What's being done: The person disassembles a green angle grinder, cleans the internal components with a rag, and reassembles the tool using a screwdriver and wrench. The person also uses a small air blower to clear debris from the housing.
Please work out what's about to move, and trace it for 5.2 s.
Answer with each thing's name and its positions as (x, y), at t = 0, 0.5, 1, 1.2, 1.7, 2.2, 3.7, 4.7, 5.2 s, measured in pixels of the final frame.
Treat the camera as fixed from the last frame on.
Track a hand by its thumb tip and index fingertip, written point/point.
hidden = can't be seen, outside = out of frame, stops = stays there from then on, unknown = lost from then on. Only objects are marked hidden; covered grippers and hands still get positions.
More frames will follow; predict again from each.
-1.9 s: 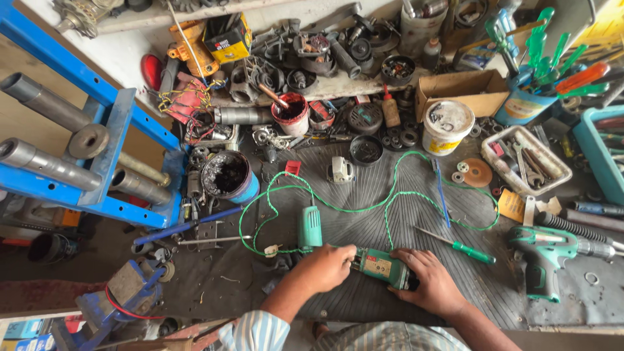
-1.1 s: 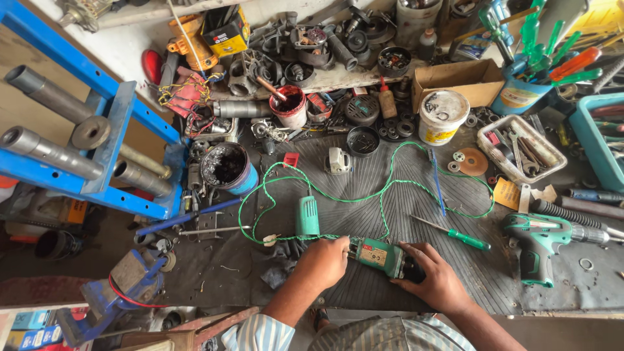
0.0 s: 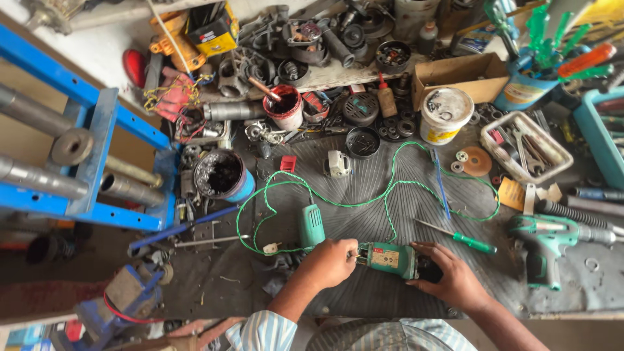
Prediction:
green angle grinder motor housing: (388, 259) (393, 258) (393, 259) (395, 258) (394, 261) (391, 255) (392, 249) (386, 239) (385, 235)
grinder armature with bearing plate: (427, 268) (434, 267) (434, 267) (434, 265) (432, 268) (426, 262) (428, 248) (416, 241) (400, 256)
red-faced mallet: hidden hidden hidden hidden hidden hidden hidden (356, 255) (356, 272)
small yellow screwdriver: (356, 256) (355, 254) (354, 255) (359, 256) (360, 234) (365, 227) stops
left hand: (352, 257)/(352, 254) (357, 261)/(354, 257) (357, 261)/(355, 256) (358, 260)/(355, 254) (365, 264)/(362, 232) (399, 274)/(403, 240) (417, 262)/(420, 250) (359, 285)/(350, 262) (355, 302)/(351, 293)
right hand: (410, 284)/(413, 244) (415, 283)/(416, 241) (415, 284)/(414, 241) (415, 283)/(413, 240) (417, 286)/(416, 245) (404, 274)/(414, 234) (622, 217)/(608, 198) (401, 262)/(411, 215) (389, 274)/(406, 236)

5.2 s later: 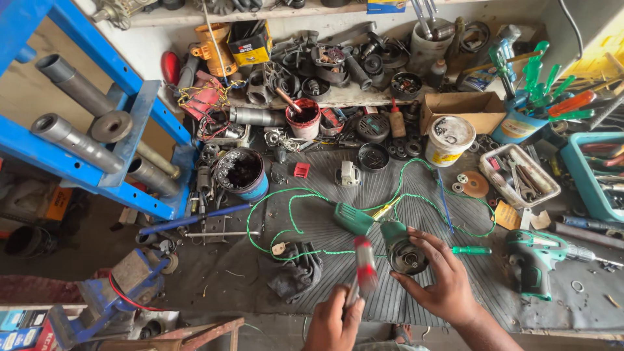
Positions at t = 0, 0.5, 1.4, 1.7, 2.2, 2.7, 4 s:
green angle grinder motor housing: (395, 237) (395, 240) (411, 234) (417, 235) (417, 247) (391, 260) (402, 255)
grinder armature with bearing plate: (409, 256) (407, 263) (425, 255) (443, 253) (471, 256) (495, 262) (462, 252)
red-faced mallet: (361, 276) (363, 320) (355, 309) (346, 273) (312, 272) stops
left hand: (359, 304)/(354, 296) (358, 312)/(355, 301) (362, 302)/(359, 299) (345, 292)/(340, 293) (379, 282)/(378, 254) (393, 275)/(390, 240) (402, 270)/(397, 234)
right hand: (395, 275)/(414, 238) (394, 284)/(412, 247) (407, 276)/(425, 239) (423, 272)/(452, 237) (458, 260)/(475, 239) (483, 274)/(498, 249) (408, 254)/(424, 239)

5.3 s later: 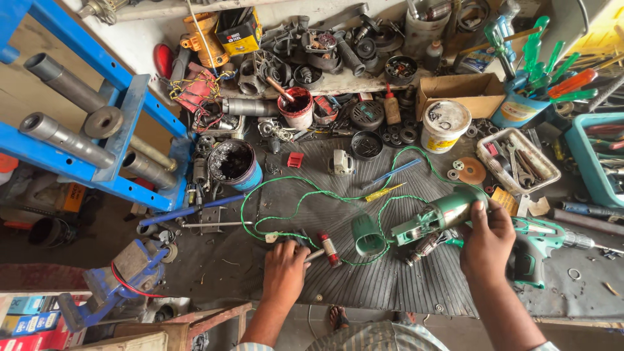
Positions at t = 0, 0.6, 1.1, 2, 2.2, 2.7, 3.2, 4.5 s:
green angle grinder motor housing: (444, 214) (404, 194) (399, 187) (395, 186) (398, 185) (400, 186) (402, 190) (358, 225)
red-faced mallet: (312, 256) (324, 217) (389, 217) (368, 232) (341, 285) (371, 240) (343, 213) (266, 232)
left hand: (310, 263)/(309, 249) (348, 230)/(345, 218) (405, 236)/(393, 223) (358, 244)/(355, 235) (359, 247)/(354, 236) (356, 239)/(353, 229) (345, 223)/(340, 216) (333, 239)/(332, 218)
right hand: (478, 199)/(475, 194) (438, 168)/(437, 163) (419, 152)/(387, 160) (408, 143)/(396, 154) (411, 143)/(398, 154) (418, 146)/(407, 154) (425, 154)/(416, 161) (422, 243)/(431, 226)

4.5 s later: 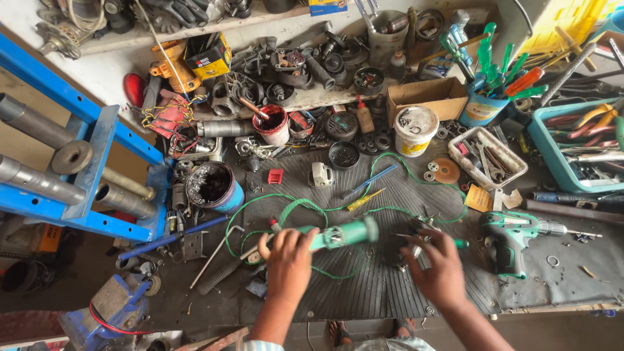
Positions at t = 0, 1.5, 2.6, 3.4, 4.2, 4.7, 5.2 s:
green angle grinder motor housing: (341, 235) (339, 259) (339, 245) (341, 251) stops
grinder armature with bearing plate: (414, 246) (415, 249) (415, 241) (411, 247) (447, 253) (446, 251) (431, 253)
round plastic baffle ring: hidden (415, 269) (382, 231) stops
left hand: (317, 252)/(314, 231) (427, 276)/(376, 218) (356, 258)/(353, 220) (385, 268)/(377, 252) (408, 259)/(409, 239) (409, 256)/(408, 239) (427, 272)/(415, 237)
right hand: (403, 247)/(410, 229) (429, 237)/(428, 232) (439, 216)/(439, 214) (426, 257)/(414, 218) (465, 255)/(444, 240) (466, 255)/(442, 239) (453, 264)/(442, 237)

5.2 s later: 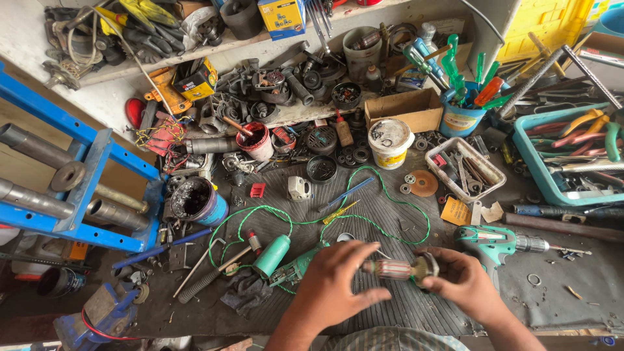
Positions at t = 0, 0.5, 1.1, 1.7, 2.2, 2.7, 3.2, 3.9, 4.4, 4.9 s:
grinder armature with bearing plate: (398, 269) (398, 270) (388, 278) (384, 284) (383, 286) (383, 286) (383, 286) (383, 283) (400, 260) (407, 230)
left hand: (380, 290)/(370, 253) (402, 305)/(400, 278) (383, 292)/(379, 249) (380, 293)/(373, 243) (379, 295)/(370, 248) (380, 296)/(370, 251) (379, 296)/(370, 251) (377, 293)/(368, 248) (353, 311)/(353, 283) (403, 207)/(415, 189)
right hand: (421, 282)/(415, 252) (391, 300)/(390, 255) (395, 296)/(392, 272) (397, 298)/(391, 267) (395, 298)/(389, 269) (394, 299)/(388, 267) (395, 299)/(390, 269) (395, 298)/(392, 270) (386, 273)/(396, 276) (389, 236)/(403, 223)

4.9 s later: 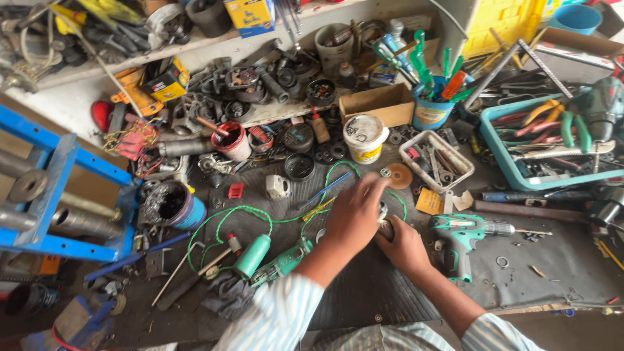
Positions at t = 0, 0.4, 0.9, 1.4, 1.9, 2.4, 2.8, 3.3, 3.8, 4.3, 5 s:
grinder armature with bearing plate: (384, 222) (397, 234) (395, 233) (394, 228) (395, 220) (382, 252) (386, 256) (377, 257) (382, 267) (391, 273) (393, 274)
small steel wrench: hidden hidden hidden hidden (376, 176) (371, 235) (370, 236) (365, 242) (372, 262) (381, 267) (381, 261)
left hand: (378, 200)/(389, 182) (464, 153)/(462, 152) (463, 162)/(461, 163) (463, 167)/(458, 167) (369, 184)/(386, 160) (363, 243)/(374, 226) (363, 246)/(375, 231) (361, 249)/(358, 245) (367, 269)/(366, 264) (380, 269)/(374, 270) (379, 257)/(380, 253)
right hand: (368, 229)/(380, 216) (374, 230)/(383, 215) (374, 232)/(383, 216) (376, 227)/(384, 211) (375, 224)/(380, 212) (365, 267)/(371, 260) (378, 265)/(379, 267) (363, 281)/(367, 273) (372, 286)/(368, 277) (377, 291)/(378, 288) (382, 285)/(390, 297)

